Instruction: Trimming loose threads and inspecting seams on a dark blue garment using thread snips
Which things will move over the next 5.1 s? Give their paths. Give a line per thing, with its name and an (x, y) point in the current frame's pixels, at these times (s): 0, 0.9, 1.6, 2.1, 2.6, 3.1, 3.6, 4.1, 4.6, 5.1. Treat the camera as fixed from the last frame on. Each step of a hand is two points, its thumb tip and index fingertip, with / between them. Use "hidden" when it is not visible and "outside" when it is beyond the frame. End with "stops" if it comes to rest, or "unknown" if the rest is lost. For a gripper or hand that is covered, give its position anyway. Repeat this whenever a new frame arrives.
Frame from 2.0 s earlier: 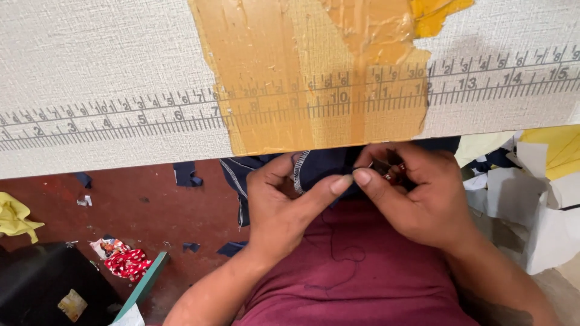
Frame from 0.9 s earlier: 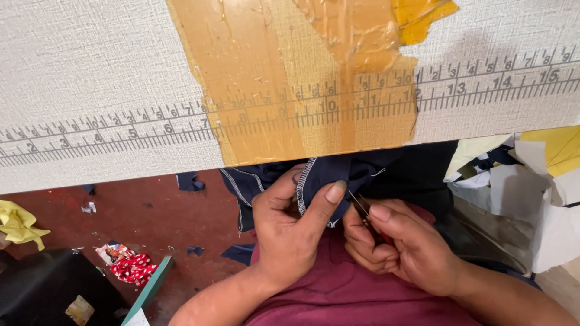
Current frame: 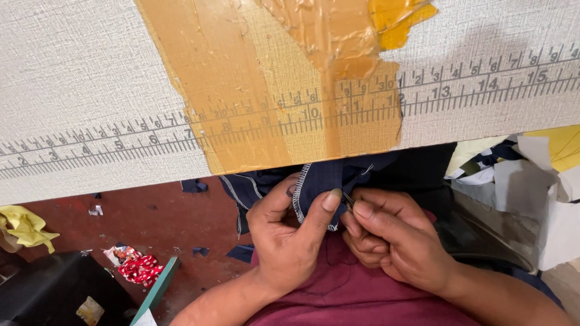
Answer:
dark blue garment: (323, 177) (321, 175) (325, 177) (325, 177) (321, 176) (323, 174) (321, 182) (271, 198) (244, 198) (248, 194)
red and black thread snips: (352, 205) (351, 206) (351, 205) (415, 220) (391, 204) (391, 195) (456, 223) (369, 198) (347, 214) (338, 202)
left hand: (334, 192)/(319, 219) (331, 190)/(317, 210) (334, 196)/(315, 220) (332, 194)/(310, 215) (327, 191)/(316, 204) (331, 191)/(329, 200) (333, 207)/(321, 200) (260, 294)/(199, 238) (277, 262)/(268, 270) (271, 255)/(258, 267)
right hand: (357, 208)/(359, 236) (359, 207)/(353, 237) (357, 209)/(362, 234) (382, 225)/(384, 205) (355, 198)/(359, 195) (361, 191)/(364, 188) (410, 220)/(421, 184) (329, 204)/(343, 204) (313, 214)/(329, 216) (310, 201)/(320, 204)

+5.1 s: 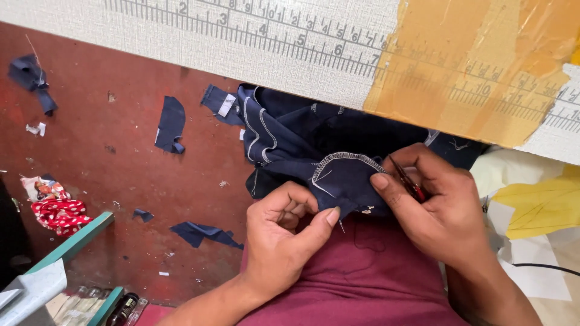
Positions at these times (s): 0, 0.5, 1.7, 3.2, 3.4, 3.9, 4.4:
dark blue garment: (324, 149) (324, 148) (333, 158) (349, 153) (350, 155) (348, 151) (354, 151)
red and black thread snips: (410, 184) (398, 170) (392, 228) (430, 202) stops
left hand: (334, 212)/(317, 219) (337, 208)/(317, 215) (325, 205)/(326, 211) (361, 198)/(357, 198) (363, 204)/(359, 200) (368, 196)/(363, 203) (379, 197)/(366, 209)
right hand: (378, 176)/(389, 181) (367, 168)/(380, 175) (361, 209)/(368, 206) (386, 201)/(399, 206) (377, 214)/(395, 203) (383, 208)/(414, 217) (384, 208)/(408, 212)

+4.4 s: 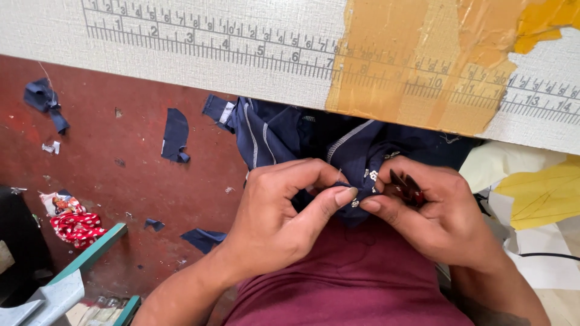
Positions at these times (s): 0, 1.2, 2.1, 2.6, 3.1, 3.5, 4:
dark blue garment: (331, 148) (335, 150) (441, 126) (490, 123) (549, 110) (567, 90) (563, 64)
red and black thread snips: (407, 189) (416, 182) outside outside outside (539, 143) (510, 131)
left hand: (350, 189)/(341, 201) (350, 203)/(352, 200) (475, 39)/(460, 38) (576, 40)/(508, 63) (560, 58)/(535, 61) outside/(567, 75) outside/(566, 65)
right hand: (365, 200)/(388, 203) (375, 196)/(384, 192) (522, 14)/(532, 28) (550, 72)/(545, 91) outside outside/(486, 155) (540, 144)/(482, 133)

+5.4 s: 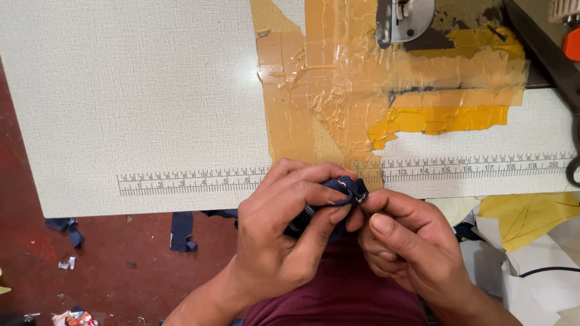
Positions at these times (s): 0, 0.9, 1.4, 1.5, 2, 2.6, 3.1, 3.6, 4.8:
dark blue garment: (337, 199) (332, 205) (334, 206) (333, 206) (314, 209) (304, 246) (293, 242) (298, 245) (304, 247)
red and black thread snips: (365, 214) (387, 230) (396, 211) (395, 211) (382, 214) (363, 226) (364, 225) (364, 227) (381, 238)
left hand: (341, 205)/(340, 204) (332, 205)/(330, 204) (324, 208)/(326, 202) (324, 208)/(324, 202) (293, 230)/(294, 216) (285, 234)/(292, 248) (296, 256)/(294, 245) (277, 256)/(292, 243) (319, 277)/(302, 252)
right hand: (377, 220)/(355, 224) (389, 238)/(369, 231) (358, 208)/(362, 206) (357, 207)/(360, 206) (343, 208)/(350, 209) (327, 238)/(337, 226) (329, 234)/(331, 228) (329, 234)/(333, 228) (338, 257)/(346, 237)

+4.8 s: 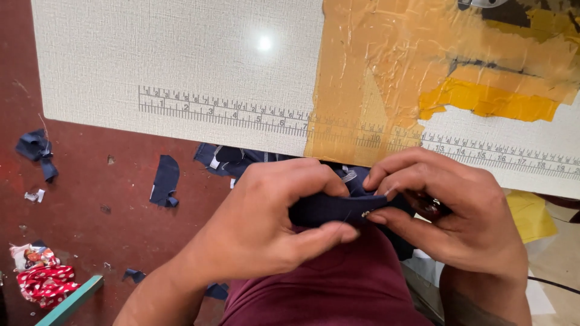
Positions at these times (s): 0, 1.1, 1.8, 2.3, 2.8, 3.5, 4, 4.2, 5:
dark blue garment: (340, 201) (332, 188) (333, 185) (311, 187) (305, 189) (298, 187) (296, 186) (296, 185) (301, 183)
red and black thread snips: (424, 205) (410, 246) (395, 205) (374, 202) (369, 200) (370, 203) (362, 208) (346, 250) (371, 209)
left hand: (358, 230)/(340, 204) (295, 208)/(313, 224) (323, 202)/(325, 206) (320, 215)/(313, 215) (320, 222)/(319, 220) (312, 215)/(307, 211) (312, 217)/(309, 210) (308, 216)/(302, 206) (304, 205)/(303, 193)
right hand: (372, 218)/(385, 199) (358, 252)/(360, 243) (360, 203)/(358, 199) (344, 196)/(343, 193) (338, 197)/(338, 193) (337, 206)/(337, 200) (338, 208)/(338, 202) (328, 227)/(322, 222) (341, 199)/(354, 193)

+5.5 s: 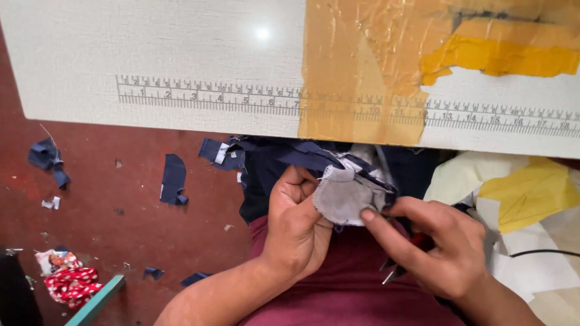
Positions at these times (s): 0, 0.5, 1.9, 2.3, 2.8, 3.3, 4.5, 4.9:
dark blue garment: (331, 168) (339, 172) (328, 172) (337, 176) (333, 181) (328, 184) (337, 183) (338, 180)
red and black thread snips: (403, 259) hidden (398, 212) (403, 227) (408, 227) (406, 206) stops
left hand: (338, 188)/(323, 180) (325, 193)/(327, 179) (308, 188)/(304, 175) (326, 201)/(328, 197) (348, 212)/(333, 221) (344, 229)/(323, 220) (334, 226)/(339, 210) (339, 199)/(336, 197)
right hand: (390, 216)/(368, 215) (372, 196)/(378, 180) (370, 192)/(361, 186) (397, 211)/(379, 198) (368, 233)/(371, 218) (377, 218)/(373, 193) (369, 225)/(363, 209) (367, 218)/(370, 209)

